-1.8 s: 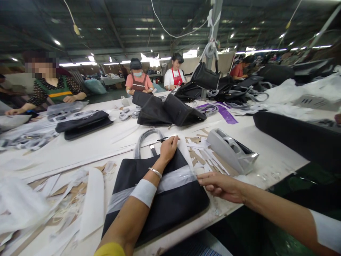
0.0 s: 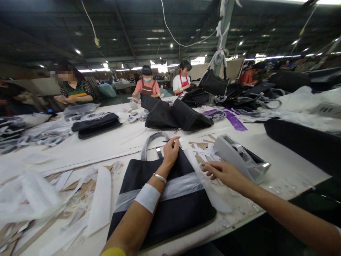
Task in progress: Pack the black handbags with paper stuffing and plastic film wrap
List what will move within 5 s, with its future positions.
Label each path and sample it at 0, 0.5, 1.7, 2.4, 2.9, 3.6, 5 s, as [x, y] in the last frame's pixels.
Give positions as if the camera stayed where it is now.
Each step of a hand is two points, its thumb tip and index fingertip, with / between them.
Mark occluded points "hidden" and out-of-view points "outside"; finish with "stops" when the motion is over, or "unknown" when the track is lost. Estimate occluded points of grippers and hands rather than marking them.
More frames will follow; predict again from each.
black handbag with film-wrapped handles: [164, 196] [163, 193] [214, 192] [196, 198] [192, 197] [184, 193] [164, 196]
white foam wrap strip: [201, 174] [205, 180] [203, 190] [201, 193] [201, 191] [198, 187] [190, 178]
left hand: [178, 141]/[179, 138] [182, 144]/[182, 139] [199, 174]/[203, 170] [202, 173]/[200, 172] [188, 205]/[195, 196] [185, 203]/[192, 193] [191, 207]/[195, 190]
right hand: [205, 166]/[201, 170] [187, 166]/[186, 171] [209, 198]/[199, 191] [199, 211]/[200, 194] [211, 211]/[206, 204] [200, 209]/[204, 207] [200, 194]/[195, 189]

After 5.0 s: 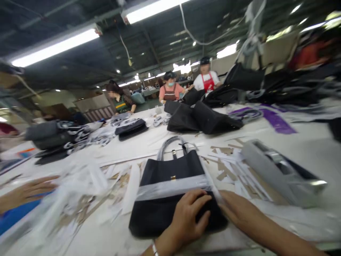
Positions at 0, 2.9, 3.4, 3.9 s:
black handbag with film-wrapped handles: [175, 193] [106, 160] [106, 160] [125, 171]
white foam wrap strip: [212, 185] hidden hidden [195, 170]
black boxy handbag: [216, 119] hidden [90, 136] [88, 152]

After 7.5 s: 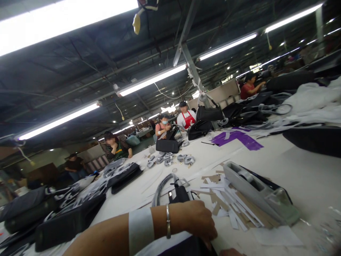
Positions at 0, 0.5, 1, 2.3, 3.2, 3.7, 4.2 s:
black handbag with film-wrapped handles: [178, 238] [179, 250] [172, 246] [167, 248] [167, 244] stops
left hand: [211, 246]/[207, 238] [207, 228]/[206, 232] [210, 254]/[204, 242] [212, 250]/[213, 245] [210, 246]/[210, 243] stops

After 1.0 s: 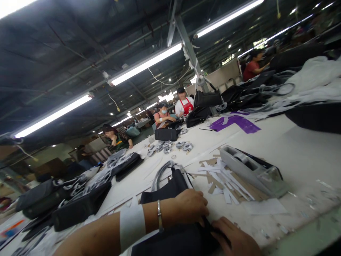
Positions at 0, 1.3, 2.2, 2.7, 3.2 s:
left hand: [204, 225]/[199, 216] [206, 221]/[207, 217] stops
right hand: [216, 230]/[210, 229] [203, 199]/[211, 210] [186, 181]/[189, 188] [185, 182]/[191, 184] [180, 175]/[182, 183]

